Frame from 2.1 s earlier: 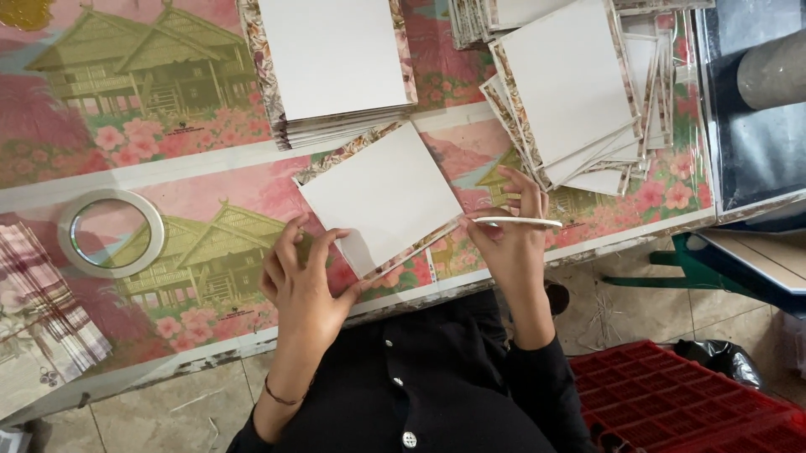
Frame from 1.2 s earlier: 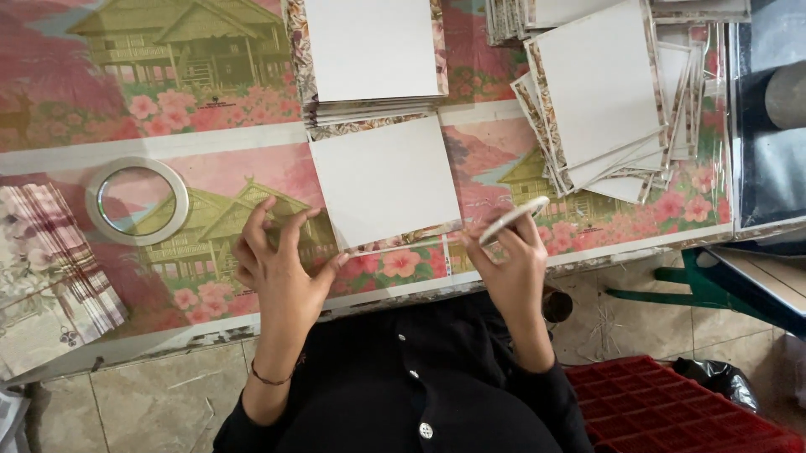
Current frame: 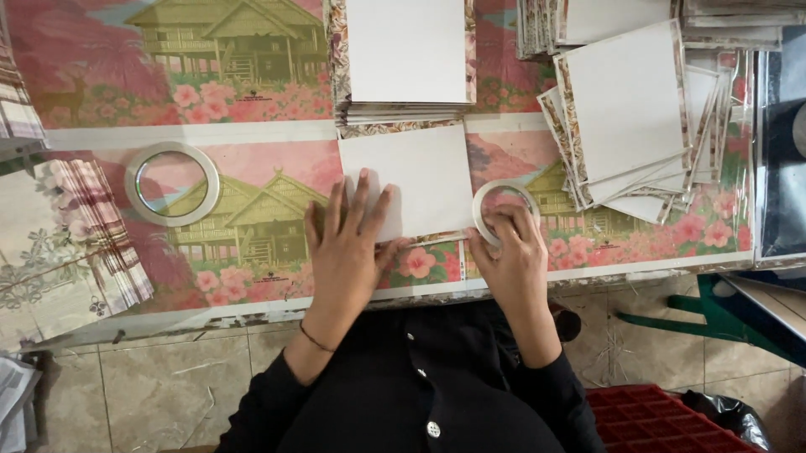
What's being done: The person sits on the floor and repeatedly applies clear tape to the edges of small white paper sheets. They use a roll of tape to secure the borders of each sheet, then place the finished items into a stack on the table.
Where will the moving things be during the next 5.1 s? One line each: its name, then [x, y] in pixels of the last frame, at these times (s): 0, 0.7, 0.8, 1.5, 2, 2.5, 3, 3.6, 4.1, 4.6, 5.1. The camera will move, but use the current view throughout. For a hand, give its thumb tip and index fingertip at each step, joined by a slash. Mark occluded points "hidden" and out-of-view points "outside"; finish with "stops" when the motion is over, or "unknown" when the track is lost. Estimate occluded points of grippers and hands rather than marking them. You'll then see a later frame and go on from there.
thin white tape roll: [505, 211] [482, 254] [481, 252] [500, 330] [464, 319] [497, 323] [500, 312] [497, 303] [498, 314] [496, 309] [499, 294]
white sheet with floral borders: [407, 184] [420, 206] [418, 204] [463, 235] [468, 217] [470, 203] stops
left hand: [403, 238]/[389, 194] [430, 259]/[420, 227] [469, 282]/[463, 241] [444, 296]/[456, 246] [427, 256]/[423, 235] [424, 250]/[419, 233] [420, 263]/[419, 237] [419, 269]/[422, 261] [416, 269]/[422, 263] [415, 270]/[421, 267] [425, 267]/[421, 261]
right hand: [472, 232]/[487, 227] [422, 305]/[462, 246] [430, 298]/[460, 252] [437, 328]/[445, 300] [390, 327]/[404, 272] [443, 280]/[450, 281] [447, 271]/[454, 275] [444, 268]/[452, 270] [448, 276]/[455, 282] [447, 266]/[451, 268] [447, 263]/[455, 263]

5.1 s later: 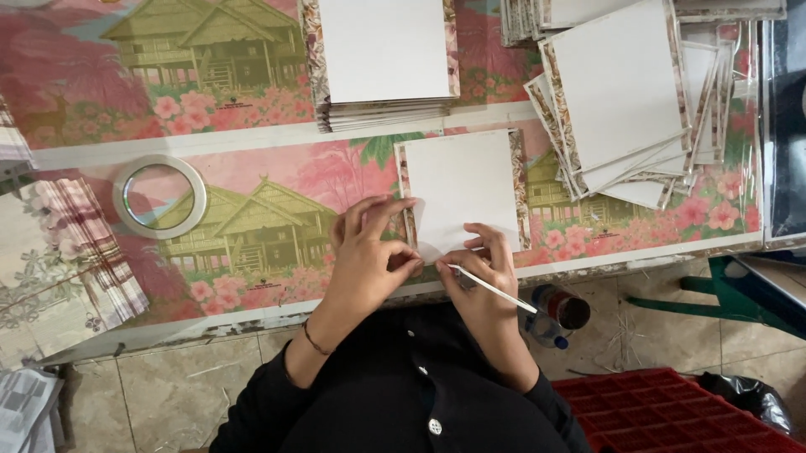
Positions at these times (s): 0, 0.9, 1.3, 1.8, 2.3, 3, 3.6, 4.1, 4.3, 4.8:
thin white tape roll: [494, 289] [568, 281] [589, 274] [576, 271] [545, 293] [477, 302] [495, 310] [504, 304] [504, 292] [504, 287]
left hand: [419, 265]/[414, 258] [416, 268]/[403, 223] [418, 266]/[406, 222] [411, 269]/[397, 219] [395, 244]/[368, 207] [416, 260]/[424, 231] [423, 258]/[424, 218] [422, 266]/[416, 221] [427, 263]/[419, 227] [428, 262]/[420, 246]
right hand: [440, 260]/[448, 260] [508, 252]/[518, 250] [534, 246]/[542, 244] [526, 248]/[534, 245] [503, 271]/[507, 270] [438, 272]/[436, 268] [453, 278]/[452, 268] [453, 269]/[458, 266] [447, 258]/[458, 258] [447, 258]/[458, 256]

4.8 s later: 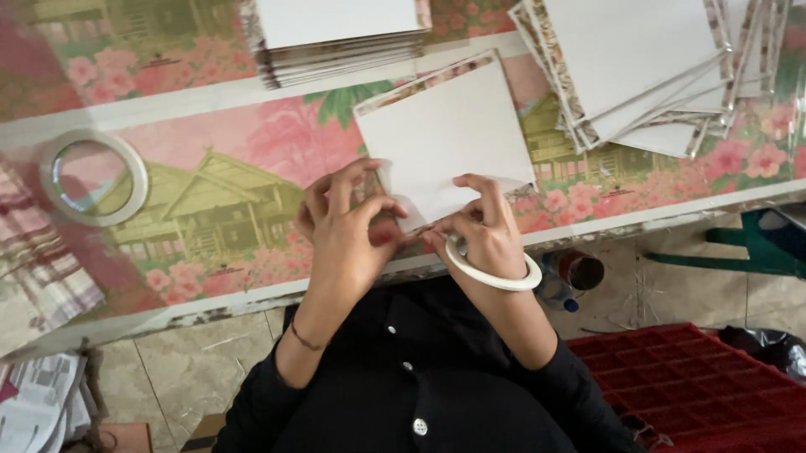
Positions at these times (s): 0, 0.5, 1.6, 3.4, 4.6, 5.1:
thin white tape roll: [494, 263] [606, 221] [564, 246] [683, 244] hidden hidden
white sheet with floral borders: [446, 143] [444, 145] [421, 144] [598, 163] [663, 12] [663, 12]
white sheet with floral borders: [338, 15] [338, 15] [338, 15] [338, 15] [379, 197] [373, 201]
left hand: [406, 238]/[395, 220] [417, 238]/[394, 219] [481, 213]/[487, 166] [378, 117]/[373, 48] [412, 266]/[403, 264] [378, 270]/[390, 270]
right hand: [428, 232]/[440, 230] [544, 185]/[553, 184] [513, 211]/[517, 207] [640, 224]/[669, 213] [420, 257]/[414, 262] [394, 264]/[386, 279]

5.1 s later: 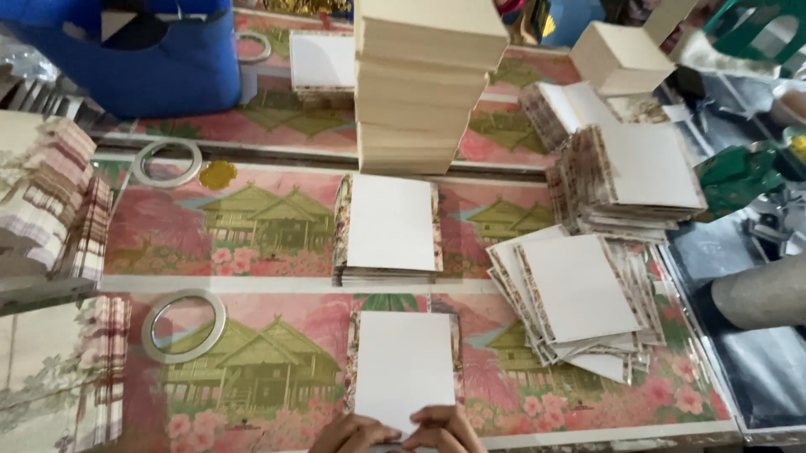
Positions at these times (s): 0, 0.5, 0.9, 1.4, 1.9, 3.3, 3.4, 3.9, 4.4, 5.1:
left hand: [400, 424]/[409, 427] [409, 448]/outside [403, 427]/[406, 425] unknown
right hand: [411, 423]/[400, 443] [439, 428]/[438, 407] [427, 421]/[416, 432] unknown

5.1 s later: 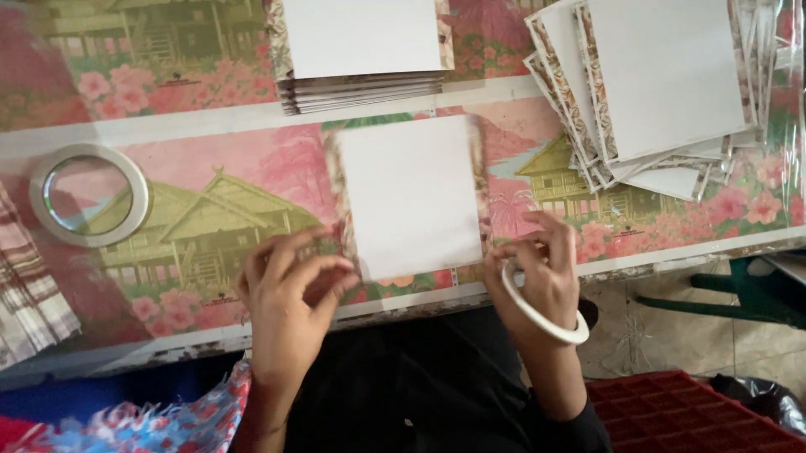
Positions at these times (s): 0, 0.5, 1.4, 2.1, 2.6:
thin white tape roll: [544, 302] [463, 333] [496, 323] [492, 325] [607, 293]
white sheet with floral borders: [411, 198] [443, 204] stops
left hand: [361, 280]/[348, 271] [397, 277]/[393, 270] [400, 291]/[395, 274] [415, 292]/[402, 291] [410, 298]/[397, 295]
right hand: [490, 256]/[501, 256] [407, 296]/[407, 291] [424, 291]/[432, 292] [428, 290]/[430, 291] [535, 252]/[543, 245]

